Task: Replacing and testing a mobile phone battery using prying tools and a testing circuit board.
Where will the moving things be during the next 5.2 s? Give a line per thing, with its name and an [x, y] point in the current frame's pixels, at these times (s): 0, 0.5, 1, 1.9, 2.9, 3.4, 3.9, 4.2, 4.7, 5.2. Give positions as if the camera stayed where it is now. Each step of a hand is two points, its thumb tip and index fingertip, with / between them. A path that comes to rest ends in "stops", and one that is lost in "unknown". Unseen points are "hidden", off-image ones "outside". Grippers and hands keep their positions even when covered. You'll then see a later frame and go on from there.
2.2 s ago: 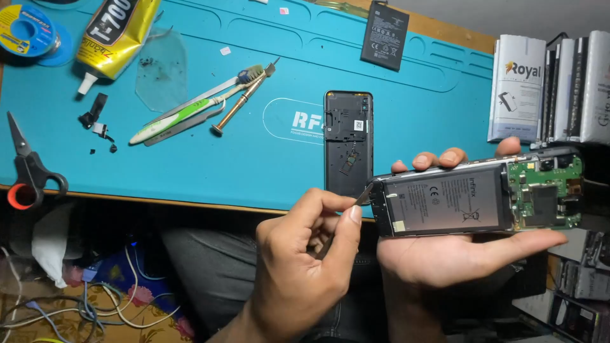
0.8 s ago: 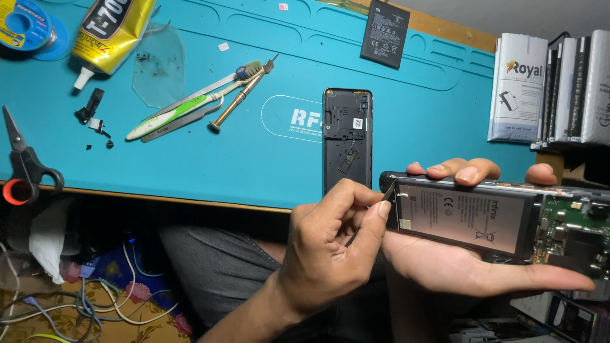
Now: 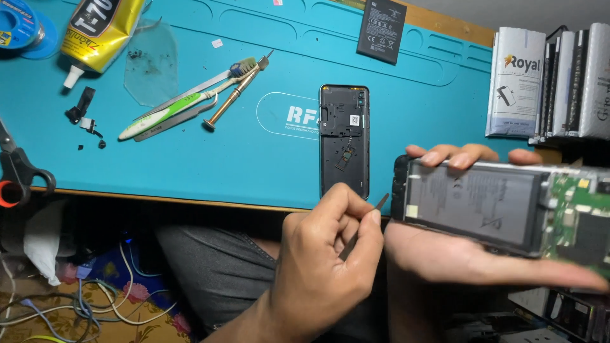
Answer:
opened phone body with green circuit board: [503, 210] [466, 179] [380, 220] [428, 121] [419, 118] [417, 115] [415, 114] [415, 109] [418, 107] [420, 109]
silver Infinix battery with yellow adhesive on its back: [474, 203] [445, 184] [380, 209] [425, 111] [414, 110] [412, 106] [410, 105] [410, 101] stops
thin flat metal prying tool: [368, 217] [355, 220] [355, 169] [360, 91] [352, 104] [351, 99] [351, 99] hidden hidden hidden
left hand: [374, 221]/[370, 232] [361, 225]/[368, 212] [359, 173]/[366, 177] [353, 102]/[364, 88] [358, 99]/[361, 100] [348, 97]/[355, 96] [352, 97]/[354, 96] [349, 93]/[359, 94] [346, 77]/[355, 91] [349, 77]/[353, 95]
right hand: [566, 300]/[511, 150] [552, 224]/[470, 132] [459, 206]/[351, 217] [466, 105]/[410, 89] [457, 98]/[393, 104] [454, 92]/[393, 97] [453, 92]/[391, 98] [451, 88]/[388, 87] [450, 79]/[382, 82] [450, 78]/[382, 83]

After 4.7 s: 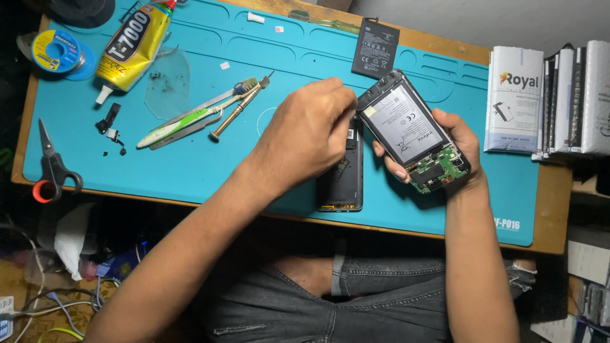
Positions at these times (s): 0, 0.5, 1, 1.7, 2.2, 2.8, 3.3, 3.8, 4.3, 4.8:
opened phone body with green circuit board: [414, 132] [415, 134] [418, 135] [416, 136] [422, 136] [415, 135] [433, 96] [450, 113] [447, 114] [444, 110]
silver Infinix battery with yellow adhesive on its back: [406, 124] [407, 125] [412, 127] [409, 128] [415, 128] [409, 126] [409, 90] [429, 114] [426, 116] [425, 111]
thin flat metal prying tool: hidden hidden [360, 143] [352, 125] [346, 112] [337, 120] [335, 129] [378, 165] [389, 164] [398, 145]
left hand: [341, 105]/[349, 118] [343, 106]/[348, 121] [355, 142]/[358, 151] [345, 114]/[351, 115] [348, 117]/[348, 126] [349, 118]/[350, 125] [351, 115]/[350, 96] [369, 161]/[376, 144] [378, 162]/[400, 151] [395, 145]/[406, 138]
right hand: [442, 108]/[380, 109] [441, 106]/[379, 110] [449, 105]/[387, 114] [442, 119]/[385, 107] [453, 104]/[388, 119] [446, 108]/[386, 112] [593, 110]/[432, 62] [418, 110]/[397, 109] [415, 120]/[406, 98] [408, 127]/[424, 90]

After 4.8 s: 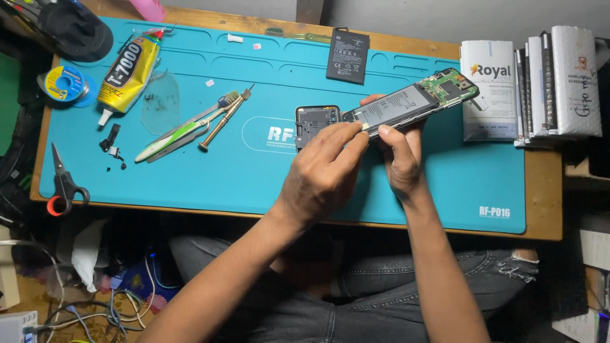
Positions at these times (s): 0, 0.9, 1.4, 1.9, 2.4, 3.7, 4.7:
opened phone body with green circuit board: [410, 106] [398, 102] [401, 100] [411, 106] [416, 109] [418, 121] [396, 152]
silver Infinix battery with yellow adhesive on its back: [393, 109] [393, 103] [400, 100] [396, 108] [389, 109] [378, 111] [306, 90]
thin flat metal prying tool: [360, 138] [228, 152] [134, 131] [163, 129] stops
left hand: [363, 140]/[371, 133] [242, 151]/[251, 139] [161, 127]/[150, 106] [367, 143]/[366, 116] [356, 139]/[366, 124] [351, 128]/[359, 126] [286, 95]/[299, 111]
right hand: [379, 125]/[390, 91] [380, 126]/[389, 80] [393, 128]/[399, 77] [384, 133]/[394, 86] [373, 136]/[390, 89] [392, 144]/[398, 123] [398, 154]/[410, 119]

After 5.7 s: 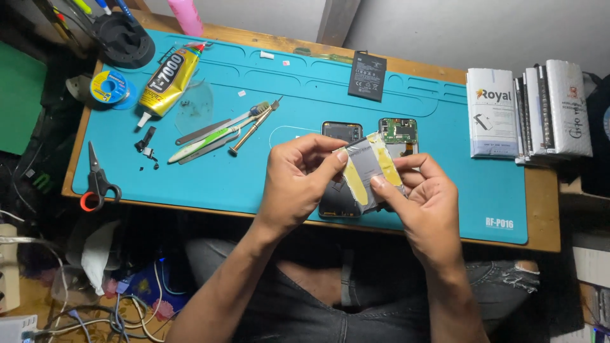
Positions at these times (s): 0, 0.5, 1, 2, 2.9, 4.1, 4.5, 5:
silver Infinix battery with yellow adhesive on its back: [370, 171] [371, 186] [387, 173] [396, 154] [399, 154] [395, 153] [381, 151] [381, 150]
left hand: [346, 156]/[349, 145] [368, 163]/[365, 141] [356, 162]/[359, 161] [360, 161]/[364, 166] [355, 162]/[360, 168] [186, 132]/[184, 162] [130, 162]/[116, 135] [96, 151]/[99, 139]
right hand: [373, 181]/[388, 167] [363, 192]/[371, 164] [384, 169]/[404, 155] [394, 160]/[397, 139] [395, 167]/[401, 147] [397, 165]/[394, 143] [383, 163]/[380, 141] [383, 162]/[381, 141]

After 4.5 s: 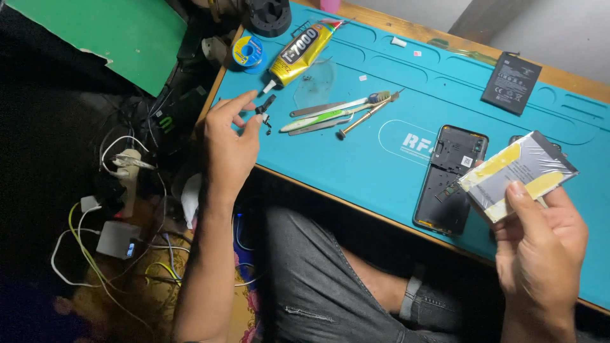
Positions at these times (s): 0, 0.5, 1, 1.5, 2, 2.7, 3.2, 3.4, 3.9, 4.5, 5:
silver Infinix battery with yellow adhesive on its back: [518, 177] [519, 177] [488, 173] [480, 193] [451, 212] [484, 181] [465, 177] [463, 178] [477, 180] [487, 193] [477, 186]
thin flat metal prying tool: [318, 109] [318, 109] [318, 109] [318, 109] [318, 109] [318, 109] [318, 109] [318, 109] [337, 107] [380, 111] [448, 206]
left hand: [258, 122]/[255, 96] [239, 106]/[242, 95] [450, 201]/[444, 206] [468, 190]/[445, 161] [465, 188]/[458, 183] [305, 109]/[304, 108] [314, 104]/[316, 86] [320, 102]/[318, 103] [322, 112]/[322, 116] [374, 115]/[383, 112] [434, 213]/[449, 204]
right hand: [518, 192]/[519, 167] [519, 191]/[521, 166] [495, 189]/[492, 166] [484, 205]/[489, 172] [463, 217]/[460, 186] [539, 189]/[504, 155] [506, 184]/[466, 154] [508, 180]/[474, 153] [480, 191]/[496, 159] [495, 189]/[502, 171] [523, 184]/[496, 145]

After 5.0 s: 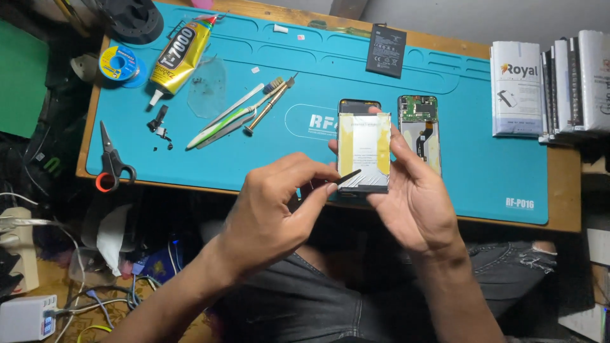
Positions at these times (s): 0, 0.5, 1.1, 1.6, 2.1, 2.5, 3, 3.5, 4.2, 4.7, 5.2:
silver Infinix battery with yellow adhesive on its back: [364, 152] [382, 148] [376, 155] [373, 163] [372, 164] [370, 168] [372, 168] [371, 169] [373, 169] [367, 176] [367, 178]
thin flat metal prying tool: [335, 182] [331, 175] [324, 165] [317, 166] [323, 174] [315, 161] [315, 169] [312, 168] [313, 165] [311, 165] [309, 169]
left hand: [328, 191]/[338, 178] [328, 182]/[331, 174] [327, 171]/[328, 161] [321, 169]/[315, 167] [326, 177]/[316, 177] [319, 166]/[308, 167] [321, 172]/[311, 172] [319, 172]/[311, 171] [321, 168]/[312, 170] [318, 169]/[310, 171] [316, 174]/[307, 176]
right hand: [398, 141]/[370, 110] [394, 147]/[384, 124] [382, 162]/[384, 124] [377, 169]/[379, 130] [376, 170]/[376, 131] [376, 172]/[374, 136] [376, 174]/[374, 137] [375, 175]/[374, 137] [376, 173]/[375, 137] [367, 183]/[368, 146] [369, 184]/[369, 149]

